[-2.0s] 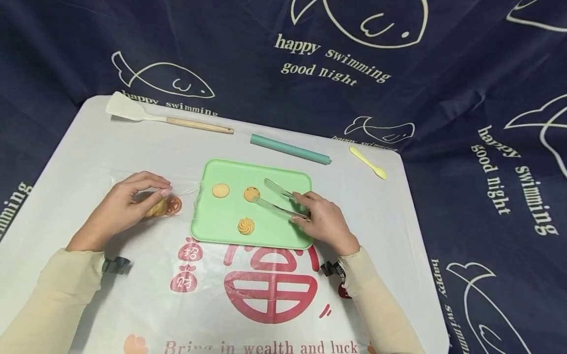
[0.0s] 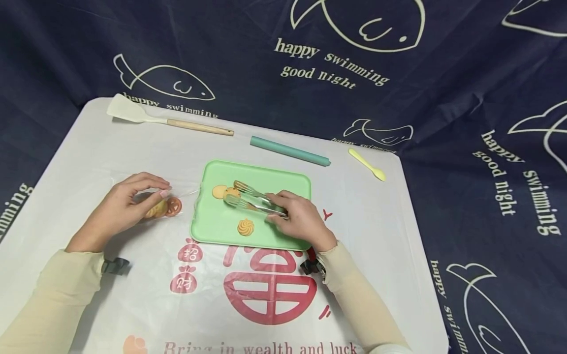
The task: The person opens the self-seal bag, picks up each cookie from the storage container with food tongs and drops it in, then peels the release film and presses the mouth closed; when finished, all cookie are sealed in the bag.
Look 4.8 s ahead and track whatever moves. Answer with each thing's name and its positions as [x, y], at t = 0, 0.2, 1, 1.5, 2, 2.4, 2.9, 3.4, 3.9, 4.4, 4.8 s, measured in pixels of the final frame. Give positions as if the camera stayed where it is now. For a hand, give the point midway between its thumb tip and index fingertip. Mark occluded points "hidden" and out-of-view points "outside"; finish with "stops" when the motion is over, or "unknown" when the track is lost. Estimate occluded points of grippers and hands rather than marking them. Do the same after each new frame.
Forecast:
metal food tongs: [259, 203] [240, 203] [206, 203] [200, 201] [222, 203] [264, 218] [279, 223] [290, 218] [282, 219] [277, 218] [257, 207]
chocolate chip cookie: [233, 194] [213, 196] [179, 202] stops
swirl butter cookie: [245, 227] [245, 227] [245, 227] [245, 227] [245, 227] [245, 227] [250, 221] [252, 213] [252, 213] [251, 212] [231, 203]
right hand: [270, 207] [253, 208] [220, 206] [215, 202] [234, 206] [276, 223] [294, 228] [299, 224] [293, 225] [289, 223] [271, 212]

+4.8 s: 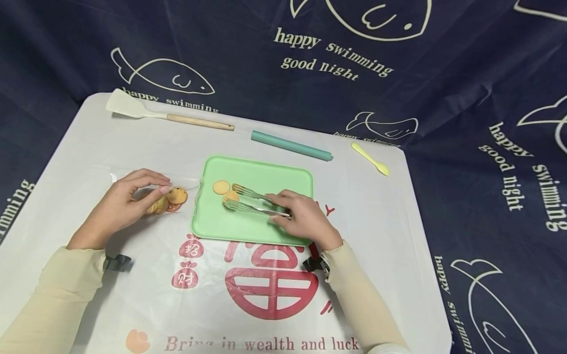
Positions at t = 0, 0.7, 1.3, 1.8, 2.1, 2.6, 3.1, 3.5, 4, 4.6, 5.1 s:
metal food tongs: [258, 203] [212, 202] [202, 203] [226, 199] [246, 190] [251, 187] [250, 187] [250, 188] [237, 194] [207, 200] [213, 202]
swirl butter cookie: [231, 199] [183, 201] [175, 204] stops
plain round cookie: [221, 187] [221, 187] [221, 187] [221, 187] [221, 187] [223, 182] [225, 180] [226, 180] [212, 189] [182, 197] [188, 200]
right hand: [272, 208] [226, 205] [217, 207] [240, 202] [259, 195] [263, 191] [262, 190] [261, 191] [253, 198] [224, 204] [229, 206]

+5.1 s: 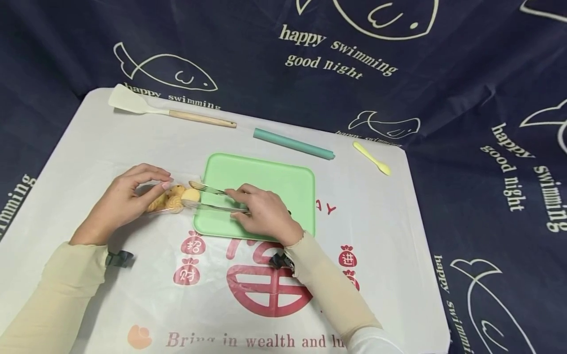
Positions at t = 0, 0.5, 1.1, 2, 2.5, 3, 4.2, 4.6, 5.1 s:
metal food tongs: [216, 200] [201, 192] [191, 193] [338, 209] [338, 217] stops
plain round cookie: [190, 197] [177, 189] [168, 189] hidden hidden hidden hidden hidden hidden
left hand: [173, 184] [174, 183] [173, 183] [176, 183] [175, 185] [174, 183] [201, 172] [197, 175] [199, 178]
right hand: [232, 203] [218, 196] [206, 195] [344, 197] [346, 206] [278, 200] [183, 218] [193, 197] [207, 177]

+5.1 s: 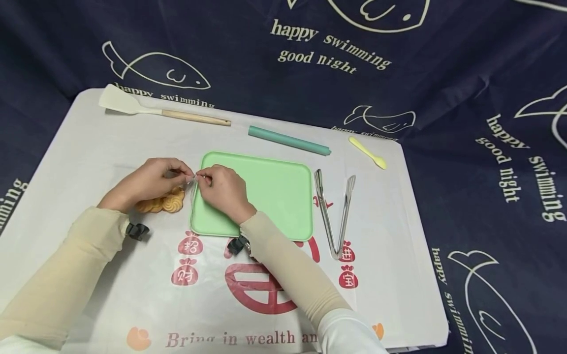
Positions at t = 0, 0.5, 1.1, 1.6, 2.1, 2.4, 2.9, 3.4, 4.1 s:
clear self-seal bag of cookies: [165, 198] [165, 198] [167, 198] [170, 196] [173, 198] [175, 201] [176, 206] [186, 204] [181, 203]
thin clear release film strip: hidden [194, 178] [197, 181] [208, 204] [210, 253] [212, 260] [225, 277] stops
left hand: [194, 178] [196, 179] [195, 178] [195, 173] [199, 171] [202, 175] [206, 179] [194, 210] [195, 232]
right hand: [202, 177] [201, 177] [211, 179] [228, 211] [233, 282] [236, 293] [244, 294] [266, 241] [215, 172]

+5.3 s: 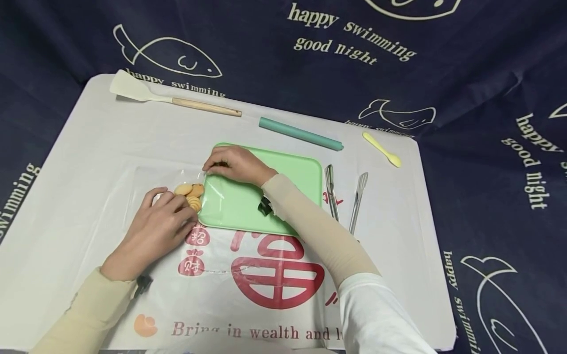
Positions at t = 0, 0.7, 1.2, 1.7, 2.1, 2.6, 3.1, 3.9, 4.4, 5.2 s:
clear self-seal bag of cookies: [187, 193] [189, 193] [240, 159] [279, 162] [278, 173] [274, 169] [274, 168] [274, 167] [273, 172] [254, 170]
left hand: [196, 221] [194, 217] [195, 150] [250, 141] [249, 136] [242, 140] [250, 149] [254, 151] [253, 152] [236, 150]
right hand: [209, 172] [211, 170] [286, 139] [323, 148] [326, 152] [323, 150] [320, 153] [319, 152] [317, 158] [305, 161]

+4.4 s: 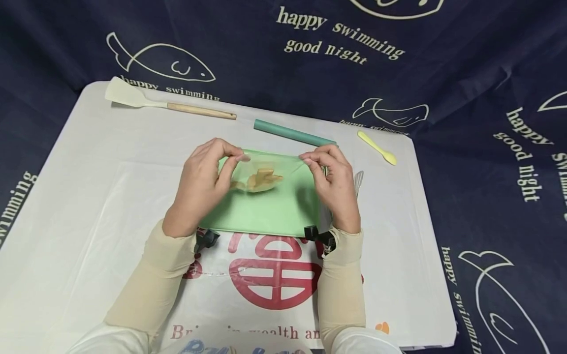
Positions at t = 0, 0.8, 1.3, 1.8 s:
clear self-seal bag of cookies: [266, 173] [247, 172] [246, 178] [179, 199]
left hand: [245, 154] [228, 153] [224, 151] [150, 172]
right hand: [309, 158] [298, 161] [294, 164] [232, 191]

